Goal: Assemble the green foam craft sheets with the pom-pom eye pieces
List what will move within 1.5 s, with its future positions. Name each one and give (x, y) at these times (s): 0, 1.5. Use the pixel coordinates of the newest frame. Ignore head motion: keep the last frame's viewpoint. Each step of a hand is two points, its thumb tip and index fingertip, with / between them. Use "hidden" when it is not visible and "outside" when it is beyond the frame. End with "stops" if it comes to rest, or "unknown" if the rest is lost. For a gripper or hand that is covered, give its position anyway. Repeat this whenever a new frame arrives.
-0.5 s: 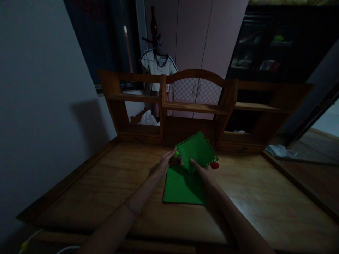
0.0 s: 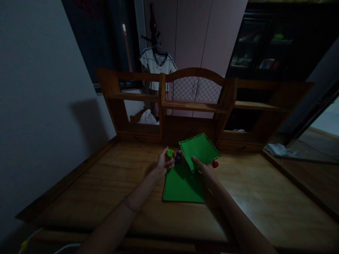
green foam sheet with punched edges: (199, 150) (209, 147)
green pom-pom with eye: (170, 153) (161, 150)
left hand: (168, 147)/(175, 156) (160, 144)/(167, 151)

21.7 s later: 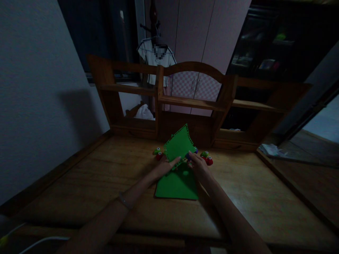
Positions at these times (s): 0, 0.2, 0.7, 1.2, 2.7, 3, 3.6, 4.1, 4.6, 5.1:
green foam sheet with punched edges: (180, 145) (180, 146) (179, 146) hidden (181, 148) (181, 148) (178, 143) (178, 143) (178, 142) (174, 138)
purple pom-pom with eye: (189, 156) (188, 157) (188, 156) (188, 157) (188, 158) (188, 158) (189, 157) (195, 154) stops
right hand: (190, 154)/(189, 156) (190, 154)/(188, 156) (190, 154)/(188, 156) (190, 154)/(188, 156) (189, 155)/(192, 160) (189, 155)/(190, 160) (192, 153)/(188, 156) (199, 149)/(194, 152) (204, 148)/(199, 151) (203, 148)/(197, 150)

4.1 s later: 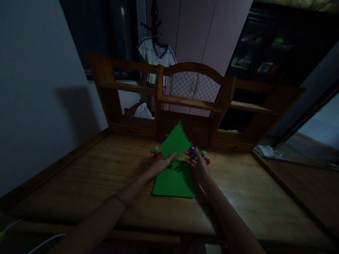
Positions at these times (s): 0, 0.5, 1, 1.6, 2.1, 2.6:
left hand: (176, 154)/(175, 154) (176, 152)/(175, 158) (173, 147)/(173, 152) stops

